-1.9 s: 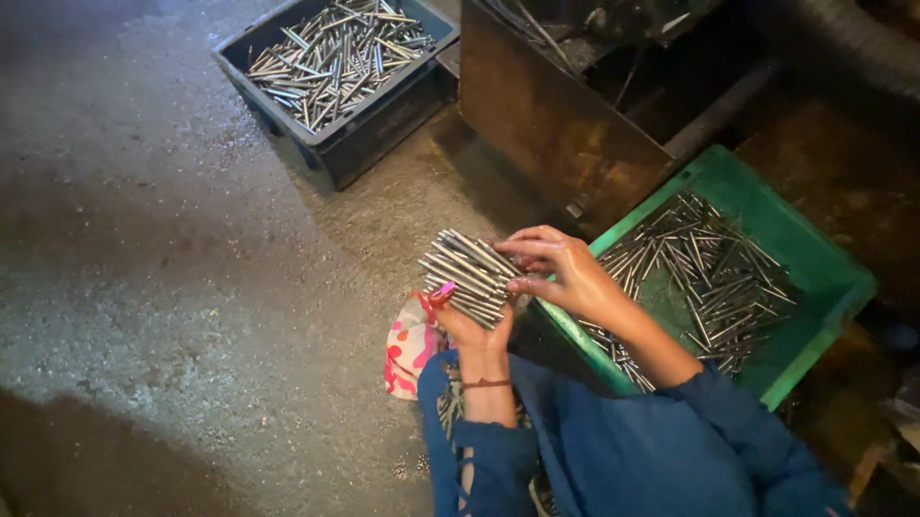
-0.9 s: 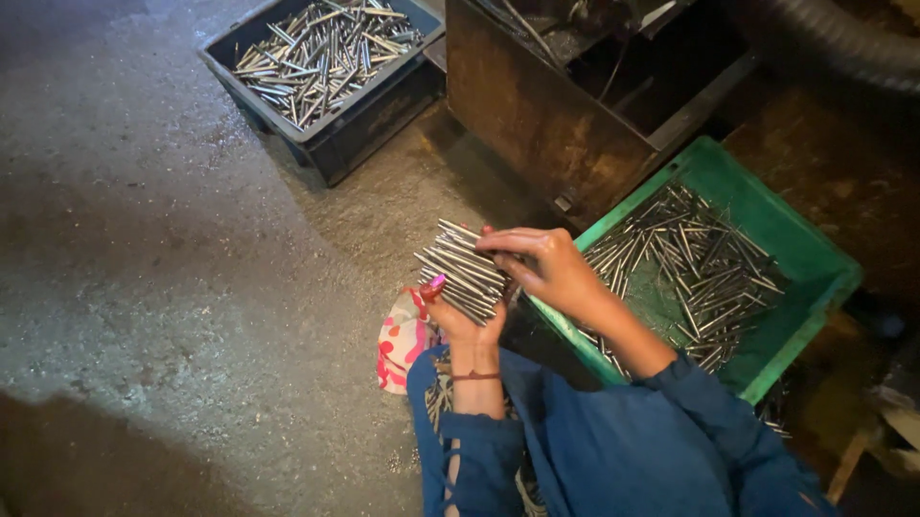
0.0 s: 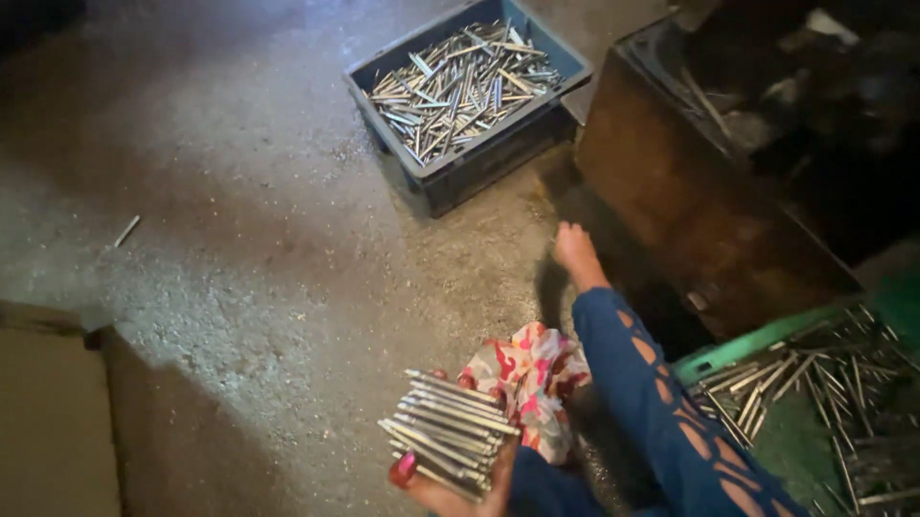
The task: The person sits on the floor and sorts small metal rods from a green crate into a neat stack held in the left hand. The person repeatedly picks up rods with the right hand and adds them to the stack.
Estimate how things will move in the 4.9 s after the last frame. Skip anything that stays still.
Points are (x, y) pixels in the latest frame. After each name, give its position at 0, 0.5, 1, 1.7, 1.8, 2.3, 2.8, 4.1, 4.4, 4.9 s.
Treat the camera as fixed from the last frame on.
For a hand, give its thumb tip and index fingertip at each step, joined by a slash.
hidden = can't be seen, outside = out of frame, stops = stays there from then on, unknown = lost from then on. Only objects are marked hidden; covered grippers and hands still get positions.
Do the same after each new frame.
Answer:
bundle of metal rods: (448, 432) (429, 421) (449, 419) (511, 384) (521, 386) (552, 380) (552, 397) outside outside hidden
left hand: (407, 461)/(442, 376) (398, 439)/(435, 362) (394, 449)/(436, 368) (471, 392)/(506, 343) (481, 387)/(522, 342) (542, 353)/(553, 344) (554, 357)/(564, 370) outside outside (781, 377)/(798, 384)
right hand: (561, 235)/(560, 225) (560, 274)/(562, 267) (542, 314)/(541, 299) (545, 380)/(534, 356) (569, 397)/(550, 363) (566, 363)/(551, 350) (558, 384)/(536, 380) outside outside outside

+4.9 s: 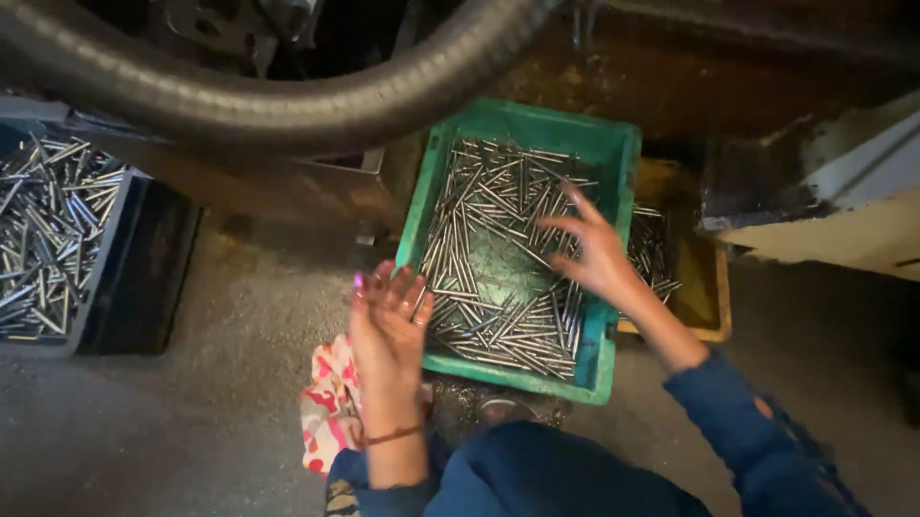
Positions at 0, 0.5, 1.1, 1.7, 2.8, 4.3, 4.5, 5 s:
bundle of metal rods: hidden hidden (441, 290) (433, 317) (424, 318) (439, 306) (441, 309) (438, 301)
left hand: (364, 280)/(395, 261) (384, 283)/(404, 264) (443, 292)/(442, 274) (410, 287)/(423, 303) (415, 289)/(424, 297) (409, 286)/(425, 280) (420, 285)/(426, 284) (412, 283)/(425, 283)
right hand: (558, 258)/(553, 221) (505, 211)/(504, 209) (484, 230)/(479, 222) (496, 240)/(503, 232) (498, 221)/(492, 231) (456, 252)/(457, 245) (466, 235)/(475, 229) (446, 254)/(466, 249)

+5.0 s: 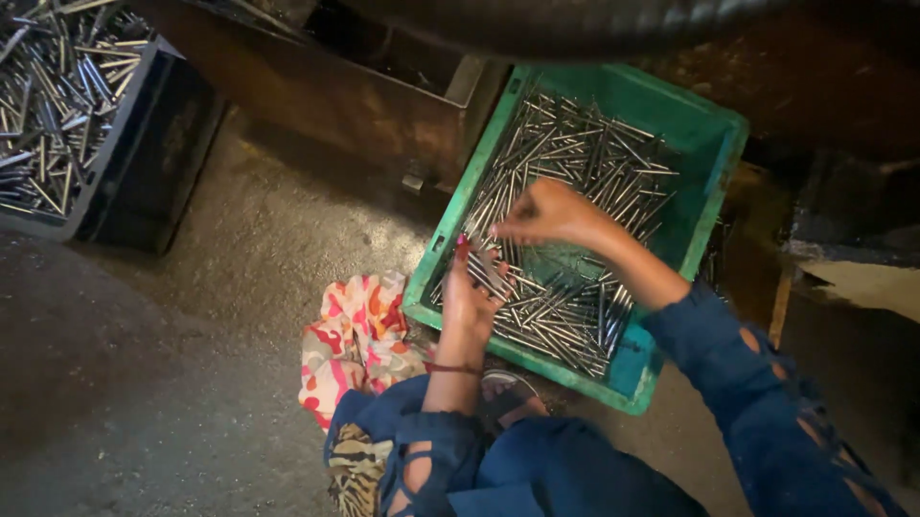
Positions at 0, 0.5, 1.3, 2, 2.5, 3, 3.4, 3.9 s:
bundle of metal rods: (484, 271) (475, 269) (466, 275) (462, 260) (451, 253) (429, 251) (435, 270) (435, 269)
left hand: (463, 247)/(474, 249) (465, 252)/(473, 245) (466, 252)/(467, 254) (479, 249)/(483, 258) (475, 256)/(456, 250) (445, 258)/(429, 240) (422, 248)/(433, 246) (419, 250)/(428, 252)
right hand: (508, 224)/(526, 223) (513, 201)/(519, 198) (511, 244)/(528, 231) (498, 233)/(522, 221) (497, 239)/(523, 228) (529, 192)/(524, 188) (486, 218)/(474, 219) (491, 247)/(497, 238)

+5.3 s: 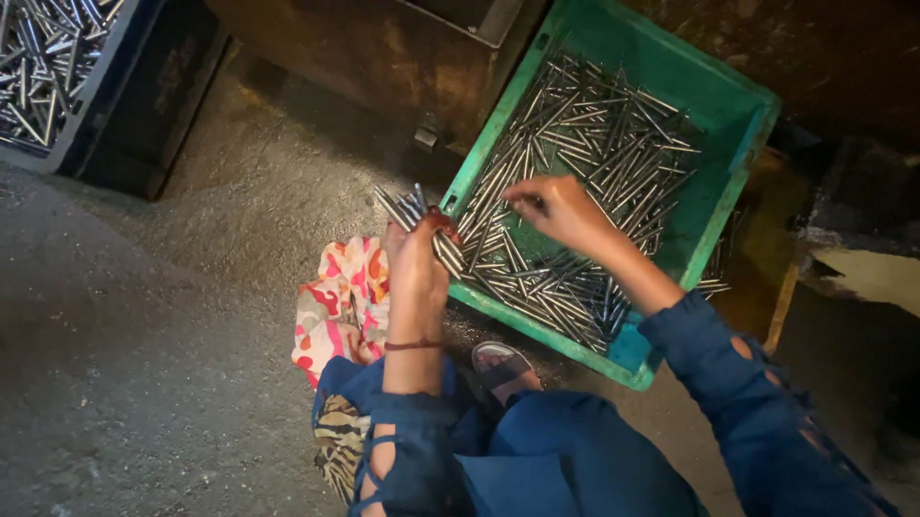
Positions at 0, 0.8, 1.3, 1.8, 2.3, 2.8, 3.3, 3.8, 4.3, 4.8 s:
bundle of metal rods: (421, 230) (478, 243) (488, 264) (516, 239) (518, 208) (536, 213) (551, 215) (573, 206) (539, 218) (538, 217)
left hand: (441, 213)/(428, 205) (490, 229)/(491, 220) (497, 233)/(496, 226) (500, 222)/(503, 203) (497, 166)/(509, 194) (526, 161)/(534, 186) (540, 169)/(544, 188) (559, 165)/(577, 182) (527, 165)/(538, 188) (530, 169)/(542, 190)
right hand: (513, 211)/(498, 200) (512, 146)/(450, 184) (505, 187)/(465, 197) (546, 223)/(502, 190) (570, 196)/(566, 181) (676, 161)/(677, 158) (652, 150)/(673, 152) (664, 198)/(655, 172) (651, 167)/(641, 166) (670, 175)/(671, 134)

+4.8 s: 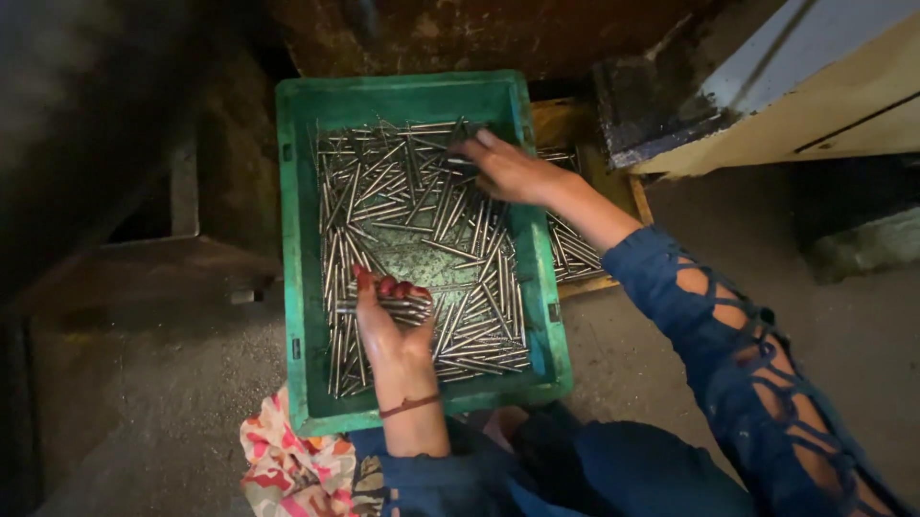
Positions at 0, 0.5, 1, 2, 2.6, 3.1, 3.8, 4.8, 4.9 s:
small bunch of metal rods: hidden hidden hidden hidden hidden (465, 180) hidden (515, 206) (525, 196)
left hand: (352, 271)/(373, 284) (357, 270)/(381, 285) (358, 270)/(378, 284) (364, 267)/(383, 282) stops
right hand: (479, 190)/(456, 158) (457, 216)/(463, 216) (462, 169)/(459, 153) (460, 164)/(472, 182) (449, 205)/(464, 195) (443, 157)/(451, 169) (448, 203)/(459, 190) (501, 227)/(495, 159) (501, 225)/(503, 151)

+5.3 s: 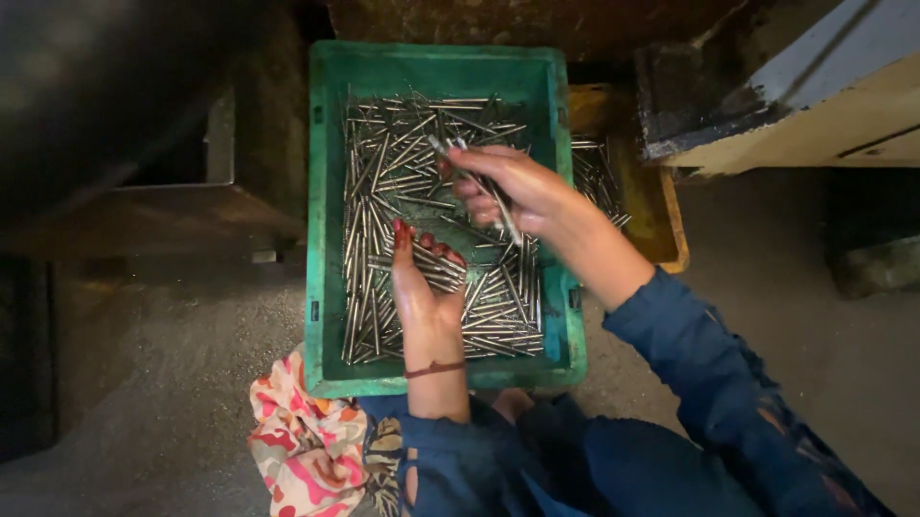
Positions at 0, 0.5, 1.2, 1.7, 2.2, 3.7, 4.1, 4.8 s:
bundle of metal rods: (424, 266) (413, 267) (417, 252) (409, 257) (416, 243) (377, 254) (358, 249) (335, 266)
small bunch of metal rods: (482, 184) (501, 258) (424, 194) hidden hidden hidden hidden hidden
left hand: (393, 227)/(411, 237) (379, 233)/(401, 240) (383, 224)/(402, 216) (380, 221)/(402, 208) (443, 228)/(429, 210) (291, 260)/(355, 203) (248, 295)/(321, 180) (231, 316)/(291, 199)
right hand: (460, 157)/(455, 173) (512, 275)/(523, 259) (471, 223)/(450, 193) (408, 232)/(394, 216) (444, 199)/(415, 192) (468, 259)/(457, 256) (460, 288)/(449, 286) (457, 304)/(453, 288)

